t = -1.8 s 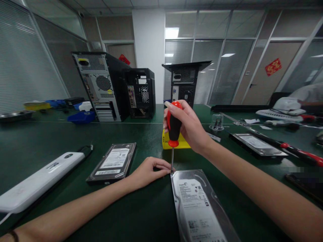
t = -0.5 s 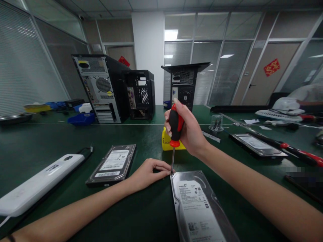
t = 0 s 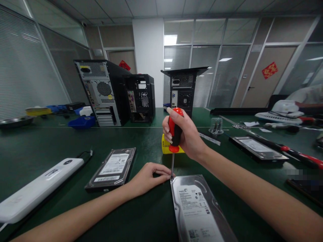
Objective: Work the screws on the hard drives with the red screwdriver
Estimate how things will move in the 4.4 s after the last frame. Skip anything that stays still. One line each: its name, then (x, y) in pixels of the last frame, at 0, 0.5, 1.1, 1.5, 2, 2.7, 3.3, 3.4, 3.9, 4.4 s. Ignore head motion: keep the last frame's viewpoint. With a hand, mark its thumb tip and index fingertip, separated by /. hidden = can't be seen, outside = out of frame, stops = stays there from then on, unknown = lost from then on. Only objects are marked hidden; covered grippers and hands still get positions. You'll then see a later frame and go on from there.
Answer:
right hand: (170, 109)/(174, 117) (182, 103)/(164, 117) (176, 106)/(168, 117) (181, 104)/(163, 118) (163, 119)/(164, 120) (163, 119)/(165, 120) (163, 119)/(166, 120) (163, 119)/(165, 121) (163, 118)/(166, 120) (173, 110)/(167, 114)

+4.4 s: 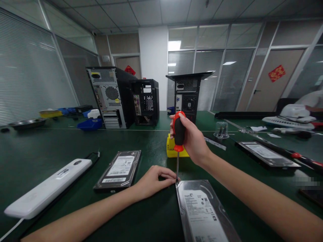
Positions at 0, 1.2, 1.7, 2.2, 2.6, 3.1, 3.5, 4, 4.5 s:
right hand: (180, 115)/(173, 118) (193, 111)/(180, 120) (201, 109)/(180, 119) (200, 109)/(178, 122) (185, 114)/(181, 123) (182, 117)/(181, 122) (181, 118)/(179, 124) (177, 120)/(178, 121) (186, 115)/(172, 120)

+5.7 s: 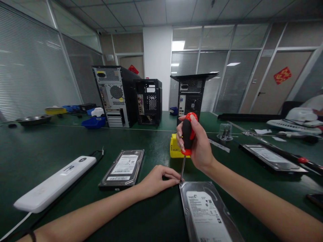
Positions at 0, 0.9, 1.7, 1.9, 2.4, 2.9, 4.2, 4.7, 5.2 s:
right hand: (193, 117)/(182, 121) (202, 114)/(184, 125) (184, 120)/(183, 125) (190, 118)/(178, 121) (183, 121)/(177, 124) (186, 120)/(181, 122) (190, 119)/(183, 123) (185, 123)/(183, 123) (192, 118)/(180, 123)

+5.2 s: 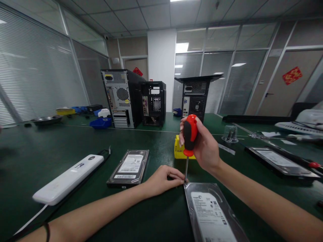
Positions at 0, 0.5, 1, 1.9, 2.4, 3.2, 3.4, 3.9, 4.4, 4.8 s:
right hand: (197, 119)/(185, 124) (197, 119)/(187, 123) (191, 121)/(191, 123) (193, 120)/(192, 125) stops

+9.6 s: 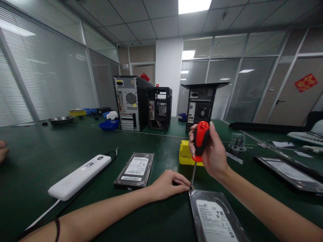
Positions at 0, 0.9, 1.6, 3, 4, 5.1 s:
right hand: (212, 123)/(196, 130) (201, 127)/(196, 130) (199, 129)/(201, 135) (201, 129)/(201, 136) (202, 129)/(199, 132) (202, 130)/(197, 133)

